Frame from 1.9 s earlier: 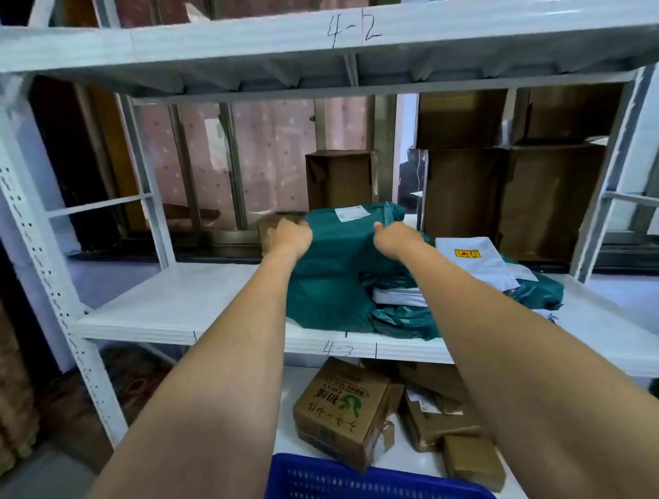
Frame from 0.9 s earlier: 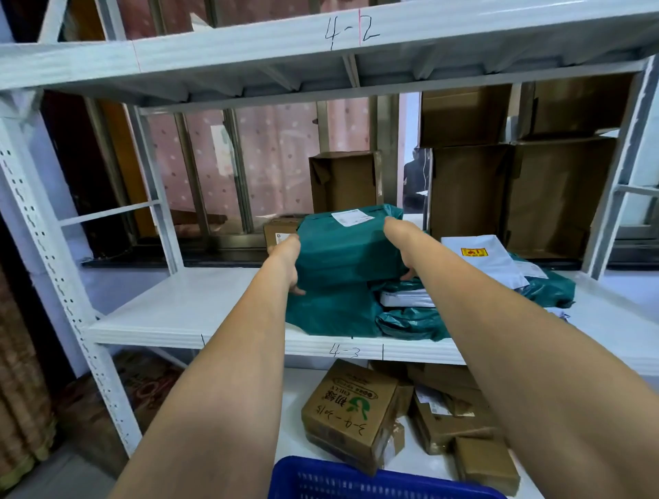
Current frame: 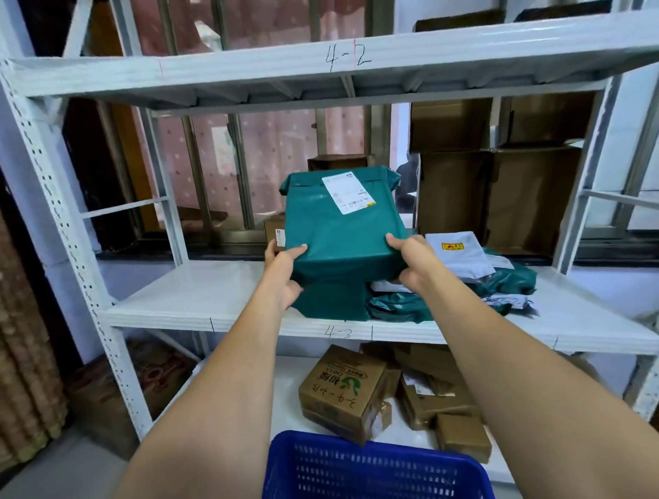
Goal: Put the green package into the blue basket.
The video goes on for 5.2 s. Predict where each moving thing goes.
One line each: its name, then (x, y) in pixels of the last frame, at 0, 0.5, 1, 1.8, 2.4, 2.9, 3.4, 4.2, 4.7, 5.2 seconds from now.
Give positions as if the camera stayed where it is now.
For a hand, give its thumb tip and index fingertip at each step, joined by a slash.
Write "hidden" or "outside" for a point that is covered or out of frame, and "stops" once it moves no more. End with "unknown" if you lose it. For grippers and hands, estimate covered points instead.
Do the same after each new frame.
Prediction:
large green package with white label: (343, 224) (339, 317) (368, 459) outside outside outside outside outside outside outside
left hand: (309, 250)/(282, 238) (315, 327)/(317, 323) (342, 475)/(330, 436) outside outside (360, 490)/(355, 497) outside outside outside outside
right hand: (382, 237)/(394, 240) (396, 344)/(400, 321) (401, 470)/(397, 443) outside outside/(435, 489) outside outside outside outside outside

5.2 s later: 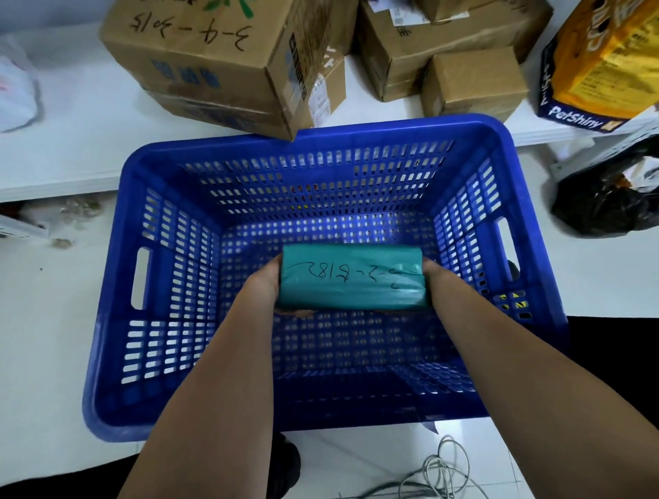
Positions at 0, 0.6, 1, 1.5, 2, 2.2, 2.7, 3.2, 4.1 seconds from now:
large green package with white label: (353, 278) (350, 263) (344, 277) (359, 280) (345, 289) (349, 293) (350, 297) (307, 292) (255, 273)
left hand: (309, 254)/(312, 280) (311, 286)/(298, 266) (299, 321)/(291, 291) (318, 240)/(312, 245) (279, 244)/(293, 251) (285, 255)/(291, 261) (303, 275)/(308, 293) (267, 288)/(275, 296) (284, 325)/(253, 270)
right hand: (404, 262)/(396, 277) (381, 257)/(383, 253) (375, 311)/(380, 280) (410, 279)/(408, 269) (405, 231)/(422, 242) (404, 244)/(391, 255) (389, 259)/(389, 276) (351, 277)/(344, 284) (310, 238)/(322, 227)

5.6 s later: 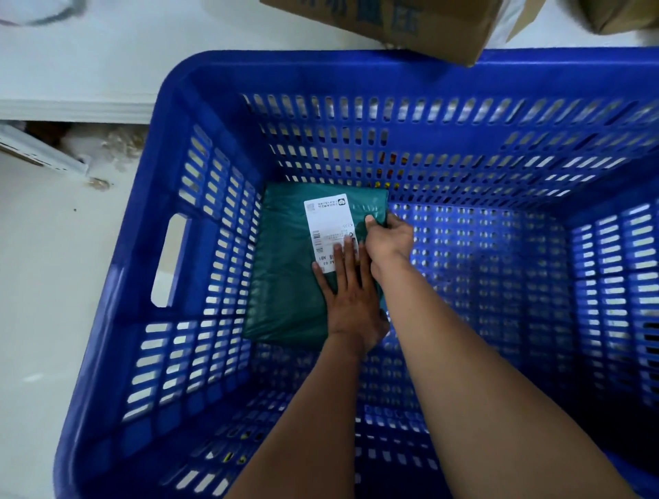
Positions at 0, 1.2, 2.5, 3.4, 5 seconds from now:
left hand: (387, 303)/(356, 246) (396, 237)/(359, 181) unknown
right hand: (368, 217)/(371, 213) (458, 217)/(442, 235) unknown

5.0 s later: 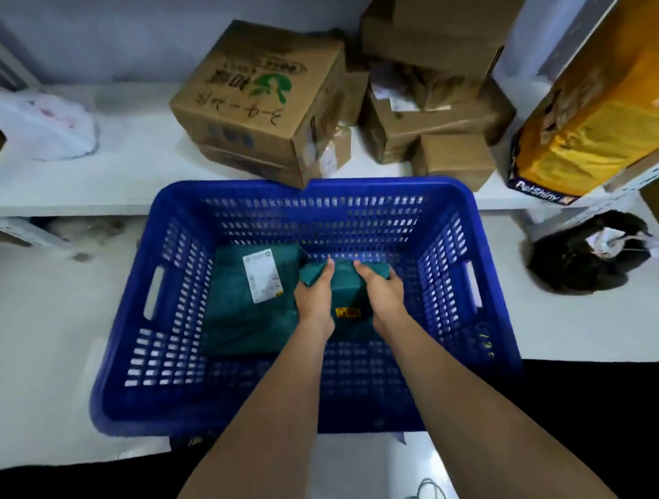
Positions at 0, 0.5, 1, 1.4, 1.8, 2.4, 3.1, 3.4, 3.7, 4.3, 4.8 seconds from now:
small green package with yellow sticker: (348, 299) (351, 318) (351, 333) (350, 329) (350, 333) (351, 333) (352, 336) (352, 338) (355, 350) (347, 309) (348, 314)
left hand: (336, 253)/(322, 271) (325, 297)/(325, 299) (327, 307)/(337, 316) (330, 313)/(337, 327) (332, 320)/(334, 338) (341, 320)/(332, 333) (342, 327)/(335, 338) (336, 327)/(325, 338) (342, 323)/(335, 332) (353, 304)/(337, 283) (349, 285)/(339, 292)
right hand: (353, 263)/(361, 269) (369, 298)/(370, 303) (369, 313)/(356, 327) (361, 315)/(357, 333) (360, 321)/(359, 340) (360, 321)/(365, 339) (360, 322)/(364, 345) (358, 326)/(361, 348) (356, 327)/(356, 340) (357, 312)/(361, 289) (346, 307)/(357, 303)

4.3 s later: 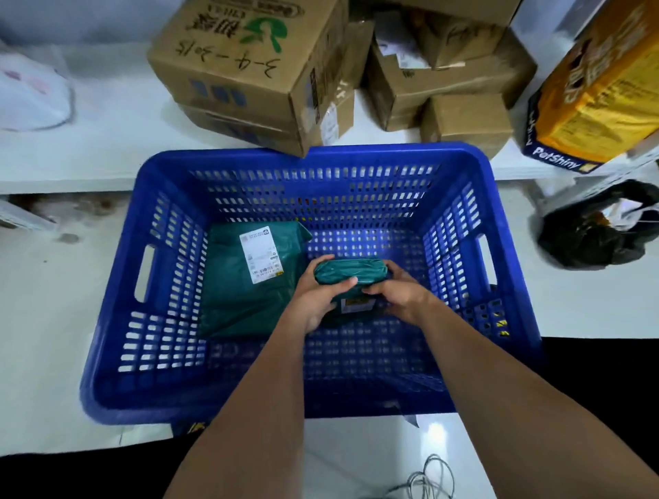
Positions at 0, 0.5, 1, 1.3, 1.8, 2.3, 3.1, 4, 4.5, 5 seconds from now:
small green package with yellow sticker: (351, 288) (352, 292) (353, 290) (356, 292) (350, 293) (366, 288) (355, 293) (349, 293) (339, 280) (328, 259)
left hand: (358, 283)/(341, 261) (353, 262)/(343, 271) (349, 273)/(338, 278) (344, 260)/(338, 281) (340, 281)/(344, 268) (350, 280)/(342, 294) (318, 281)/(321, 281) (333, 284)/(340, 299) (329, 296)/(312, 305) (325, 286)/(325, 299)
right hand: (362, 291)/(365, 267) (350, 286)/(361, 282) (355, 274)/(361, 280) (372, 247)/(346, 273) (360, 268)/(365, 281) (375, 267)/(370, 283) (364, 280)/(374, 287) (366, 284)/(356, 297) (355, 281)/(350, 282) (346, 260)/(342, 260)

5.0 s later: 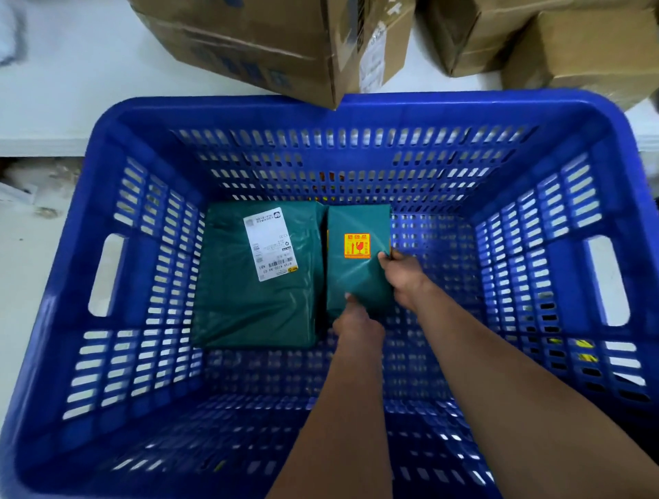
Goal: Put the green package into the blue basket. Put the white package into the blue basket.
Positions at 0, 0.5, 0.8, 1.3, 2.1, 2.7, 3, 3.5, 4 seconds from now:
small green package with yellow sticker: (358, 259) (346, 256) (342, 256) (343, 254) (355, 263) (355, 263) (355, 263) hidden hidden
left hand: (350, 288)/(349, 302) (335, 297)/(332, 310) (333, 305)/(336, 309) (335, 297)/(339, 300) (337, 287)/(350, 283) unknown
right hand: (377, 255)/(372, 254) (374, 231)/(394, 217) (353, 222)/(368, 219) (361, 229)/(367, 222) (398, 254)/(413, 244) unknown

